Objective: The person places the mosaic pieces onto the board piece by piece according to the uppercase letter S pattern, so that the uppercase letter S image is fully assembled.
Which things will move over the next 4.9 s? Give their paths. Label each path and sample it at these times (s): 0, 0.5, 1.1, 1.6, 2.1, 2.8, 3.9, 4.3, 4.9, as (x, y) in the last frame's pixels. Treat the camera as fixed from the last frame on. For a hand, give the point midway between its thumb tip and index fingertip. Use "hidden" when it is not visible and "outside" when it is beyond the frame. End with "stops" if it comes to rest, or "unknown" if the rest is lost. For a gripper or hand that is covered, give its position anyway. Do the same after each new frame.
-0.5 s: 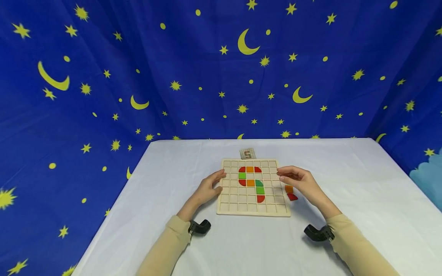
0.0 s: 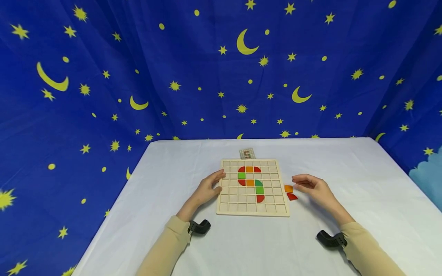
orange square mosaic piece: (289, 189) (289, 189) (288, 189) (289, 178) (258, 183) (251, 199) stops
right hand: (292, 183) (291, 189) (290, 188) (291, 178) (261, 182) (251, 198) (279, 172) (292, 190) (291, 196)

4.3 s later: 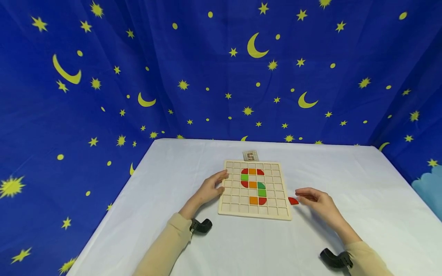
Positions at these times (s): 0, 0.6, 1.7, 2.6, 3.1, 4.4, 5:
red quarter-circle mosaic piece: (294, 201) (293, 201) (292, 198) (291, 194) (290, 194) (292, 184) (258, 184)
right hand: (295, 193) (294, 200) (292, 197) (294, 193) (291, 193) (293, 184) (259, 185)

